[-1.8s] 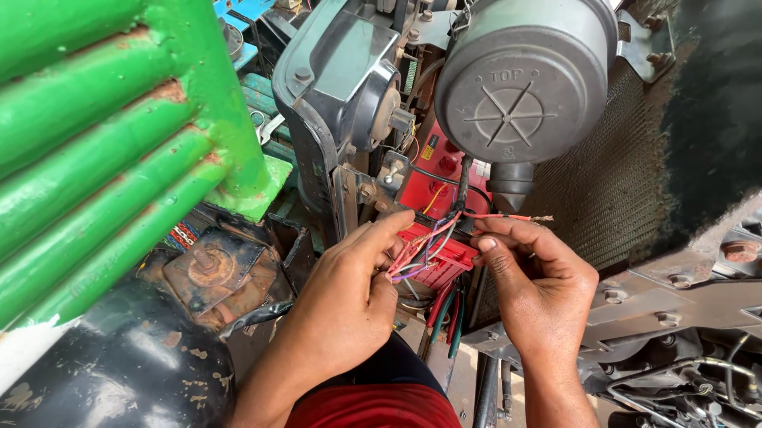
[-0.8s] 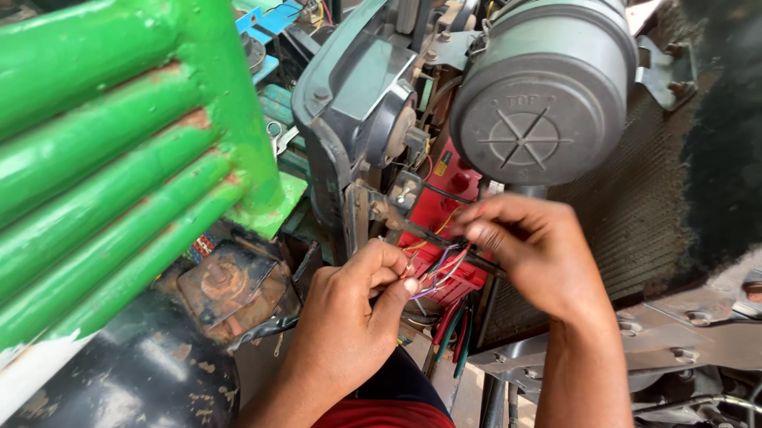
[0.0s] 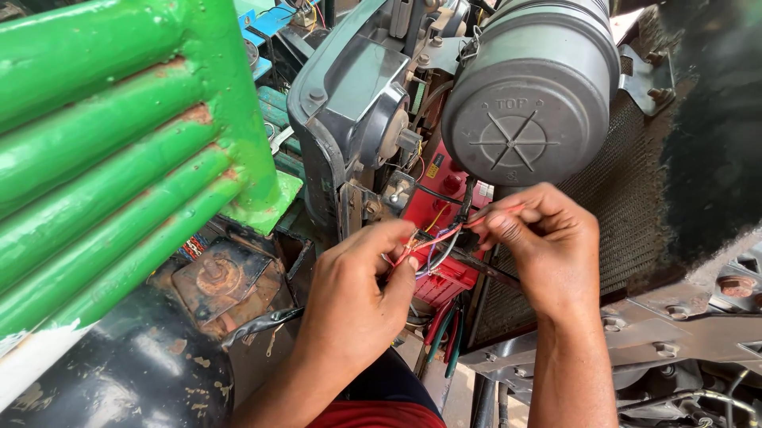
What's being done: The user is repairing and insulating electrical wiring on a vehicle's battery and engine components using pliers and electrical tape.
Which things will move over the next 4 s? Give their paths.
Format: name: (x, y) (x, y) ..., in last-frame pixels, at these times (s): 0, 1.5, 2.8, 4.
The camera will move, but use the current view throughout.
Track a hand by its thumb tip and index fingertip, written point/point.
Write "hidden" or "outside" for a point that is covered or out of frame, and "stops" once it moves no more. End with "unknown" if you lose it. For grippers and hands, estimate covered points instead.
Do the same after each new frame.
bundle of colored wires: (433, 245) (425, 242) (436, 262) (415, 250)
left hand: (411, 260)/(409, 236) (406, 255)/(409, 243) (429, 273)/(426, 269) (408, 236)/(405, 231)
right hand: (487, 215)/(493, 214) (449, 239)/(450, 223) (446, 252)/(434, 241) (425, 231)/(434, 230)

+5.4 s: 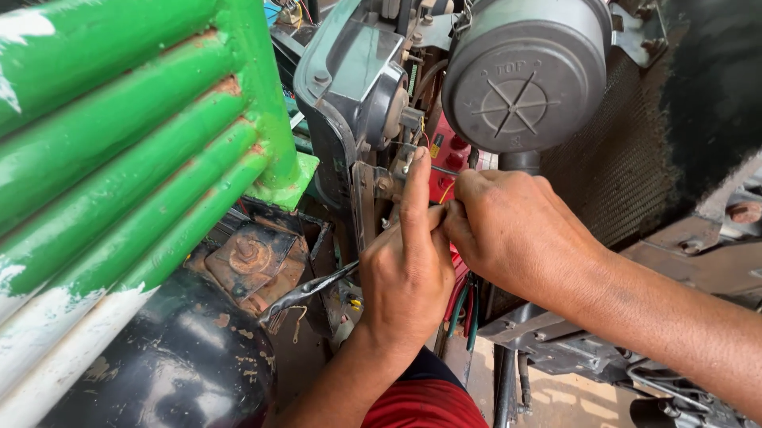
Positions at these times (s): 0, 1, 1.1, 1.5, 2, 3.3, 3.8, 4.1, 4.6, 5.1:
bundle of colored wires: (448, 216) (441, 236) (443, 238) (432, 239) (434, 241) (418, 232) (437, 230) (426, 240) (441, 230) (441, 230)
left hand: (437, 216)/(415, 155) (426, 228)/(406, 180) (421, 228)/(405, 183) (412, 223)/(383, 175) (421, 230)/(408, 197) (406, 232)/(402, 171) (421, 230)/(396, 167) (420, 228)/(386, 160) (427, 275)/(422, 263) (450, 329)/(450, 338)
right hand: (448, 215)/(472, 214) (451, 247)/(461, 228) (447, 223)/(460, 218) (476, 234)/(433, 209) (445, 234)/(453, 228) (429, 263)/(435, 235) (465, 226)/(439, 207) (456, 235)/(439, 216) (492, 308)/(485, 305) (473, 341)/(472, 354)

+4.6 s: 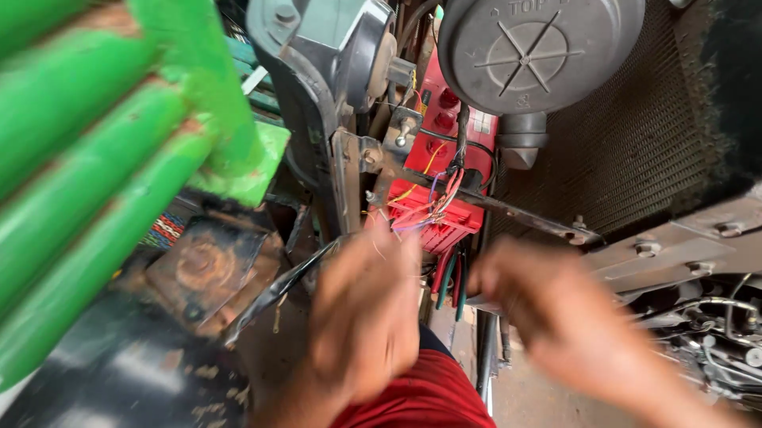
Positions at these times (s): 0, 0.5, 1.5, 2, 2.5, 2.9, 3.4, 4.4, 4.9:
bundle of colored wires: (429, 207) (429, 207) (429, 207) (429, 207) (429, 207) (445, 198) (433, 187) (446, 184) (460, 198)
red-handled pliers: (448, 271) (448, 286) (454, 273) (480, 306) (505, 349) (534, 368) (589, 171) (553, 200) (553, 264)
left hand: (417, 269)/(412, 261) (439, 303)/(439, 311) (456, 280)/(450, 294) (474, 364)/(466, 368) (454, 350)/(446, 334) (446, 225)/(431, 218) (443, 200)/(412, 200) (437, 214)/(431, 213) (444, 212)/(438, 215)
right hand: (489, 294)/(481, 292) (463, 314)/(461, 326) (462, 296)/(447, 321) (497, 317)/(475, 312) (513, 382)/(506, 346) (559, 382)/(561, 378) (675, 127)/(672, 72) (683, 218)/(665, 173) (665, 347)/(617, 316)

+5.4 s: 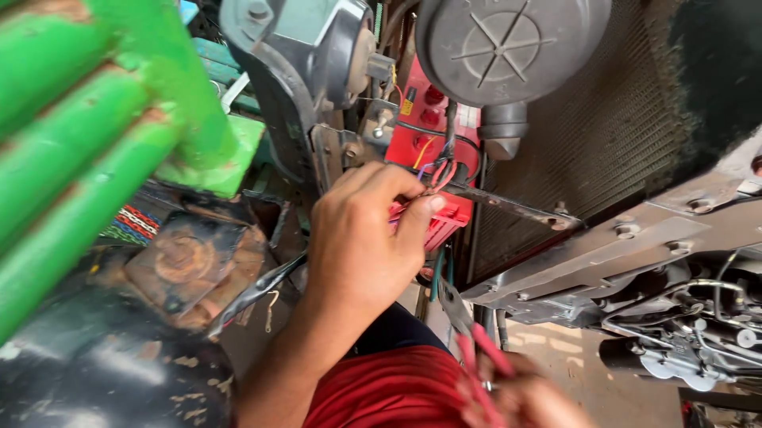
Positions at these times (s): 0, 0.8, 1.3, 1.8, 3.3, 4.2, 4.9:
bundle of colored wires: (433, 181) (402, 192) (403, 186) (405, 188) (407, 183) (407, 183) (416, 191)
red-handled pliers: (472, 339) (452, 293) (450, 286) (454, 264) (472, 309) stops
black electrical tape roll: hidden hidden hidden hidden (439, 292) (496, 233) (434, 272)
left hand: (433, 199)/(415, 196) (385, 189)/(379, 167) (374, 189)/(378, 160) (376, 191)/(377, 181) (447, 318)/(436, 242) (417, 245)/(407, 219) (391, 195)/(389, 198)
right hand: (509, 411)/(485, 378) (461, 302)/(440, 310) (446, 320)/(435, 317) (424, 288)/(430, 286) (469, 307)/(471, 289) (474, 269)/(487, 256) (444, 289)/(440, 282)

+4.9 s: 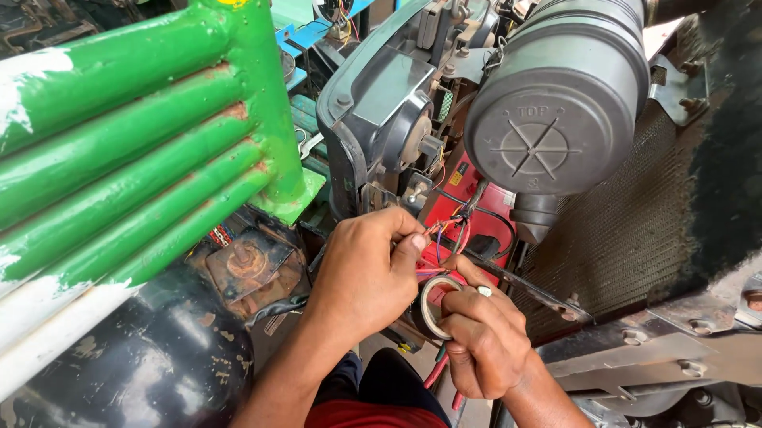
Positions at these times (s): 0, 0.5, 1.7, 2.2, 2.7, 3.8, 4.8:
bundle of colored wires: (442, 235) (439, 235) (429, 248) (442, 241) (429, 225) (459, 237) (450, 233)
black electrical tape roll: (443, 307) (491, 255) (452, 249) (559, 275) (493, 230) (516, 262) (509, 233)
left hand: (420, 234)/(418, 237) (419, 237)/(415, 234) (418, 250)/(426, 223) (431, 258)/(425, 257) (410, 224)/(395, 191) (439, 269)/(449, 256) (440, 257)/(438, 240)
right hand: (449, 323)/(447, 317) (490, 285)/(495, 276) (461, 268)/(457, 260) (537, 297)/(568, 278) (434, 262)/(499, 242) (456, 266)/(528, 273) (459, 250)/(517, 239)

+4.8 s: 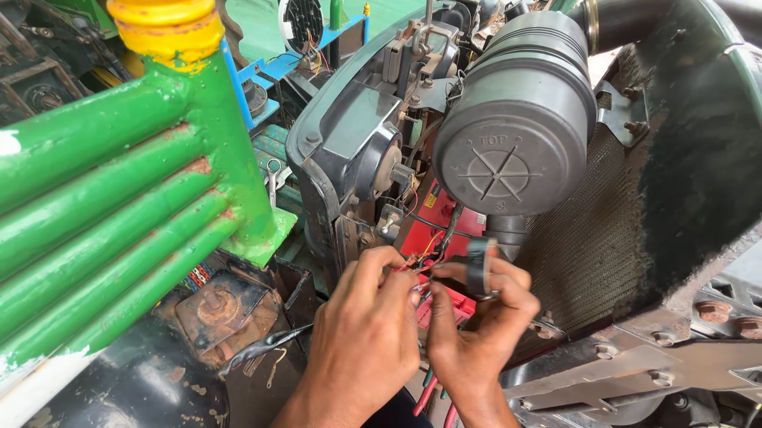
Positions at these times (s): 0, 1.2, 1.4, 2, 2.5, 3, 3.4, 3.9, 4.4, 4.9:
bundle of colored wires: (421, 271) (416, 280) (417, 270) (410, 286) (414, 294) (417, 301) (400, 293) (401, 305) stops
black electrical tape roll: (480, 267) (483, 277) (488, 262) (450, 246) (466, 262) (468, 302) (433, 299) (409, 291) (406, 296) (424, 295)
left hand: (411, 297)/(409, 280) (407, 297)/(412, 274) (400, 284)/(392, 264) (394, 291)/(390, 274) (421, 314)/(379, 242) (411, 318)/(401, 264) (388, 301)/(374, 250) (387, 305)/(383, 274) (378, 307)/(382, 287) (386, 298)/(383, 296)
right hand: (433, 285)/(486, 275) (436, 315)/(491, 288) (435, 296)/(489, 265) (420, 278)/(454, 249) (432, 292)/(477, 268) (456, 341)/(485, 311) (436, 329)/(433, 307) (424, 304)/(419, 297) (424, 303)/(419, 299) (445, 294)/(439, 297)

